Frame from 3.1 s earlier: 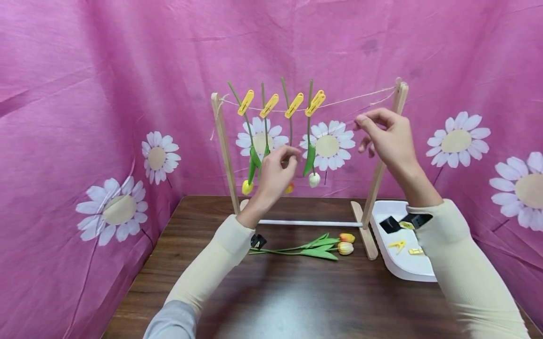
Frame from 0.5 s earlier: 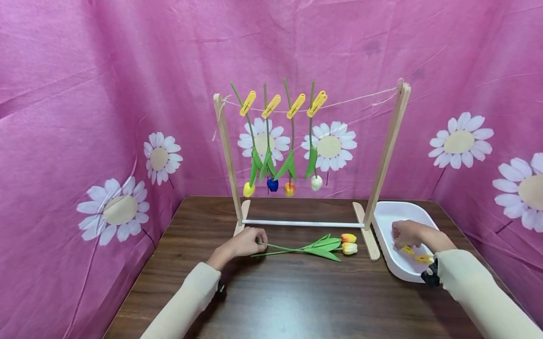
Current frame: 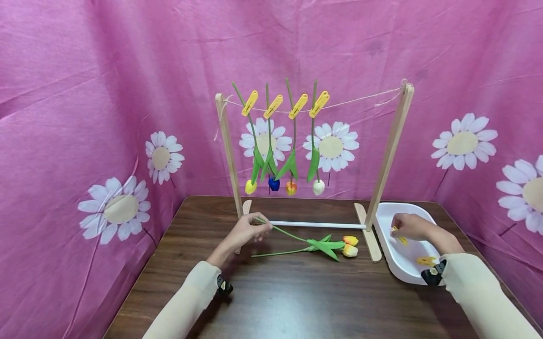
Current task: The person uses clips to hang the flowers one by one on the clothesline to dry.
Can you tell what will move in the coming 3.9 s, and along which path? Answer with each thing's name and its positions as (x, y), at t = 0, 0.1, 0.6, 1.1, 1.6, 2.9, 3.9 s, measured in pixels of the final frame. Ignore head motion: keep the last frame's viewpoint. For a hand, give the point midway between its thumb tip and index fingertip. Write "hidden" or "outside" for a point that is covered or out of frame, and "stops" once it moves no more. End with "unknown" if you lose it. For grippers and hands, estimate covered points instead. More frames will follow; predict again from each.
pale yellow-orange tulip: (307, 241) (306, 237) (306, 233) (305, 228) (314, 222) (335, 160) (332, 151)
yellow clothespin: (395, 229) (395, 224) (395, 204) (391, 195) (403, 174) (359, 115) (344, 99)
left hand: (276, 228) (276, 221) (291, 217) (303, 218) (318, 211) (344, 139) (344, 127)
right hand: (403, 235) (402, 230) (398, 207) (395, 198) (406, 177) (372, 106) (354, 86)

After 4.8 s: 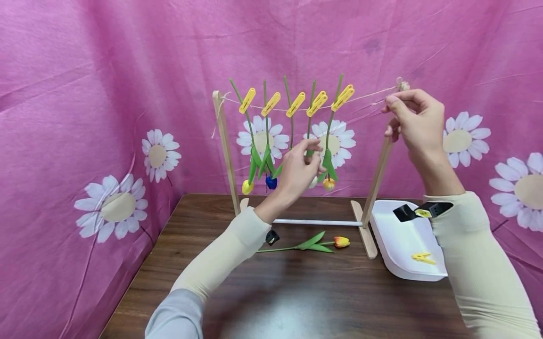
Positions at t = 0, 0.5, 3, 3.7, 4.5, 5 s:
red-orange tulip: (300, 247) (300, 247) (296, 232) (280, 222) (285, 211) (302, 204)
yellow clothespin: (423, 257) (423, 257) hidden (395, 206) (394, 176) (393, 156)

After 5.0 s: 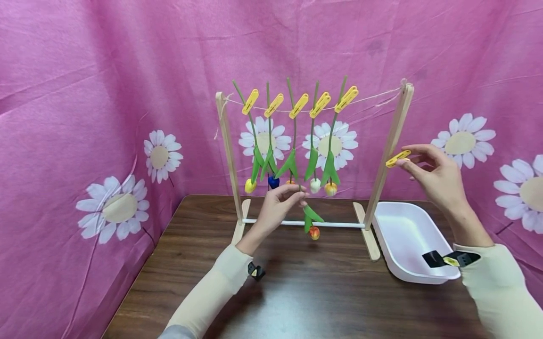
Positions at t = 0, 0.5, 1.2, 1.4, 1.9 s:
red-orange tulip: (305, 205) (332, 184) (354, 155) (355, 152) (355, 150)
yellow clothespin: (398, 158) (379, 144) (377, 108) (380, 96) (371, 94)
left hand: (311, 193) (345, 169) (368, 134) (370, 131) (370, 128)
right hand: (409, 156) (392, 138) (393, 96) (397, 82) (387, 79)

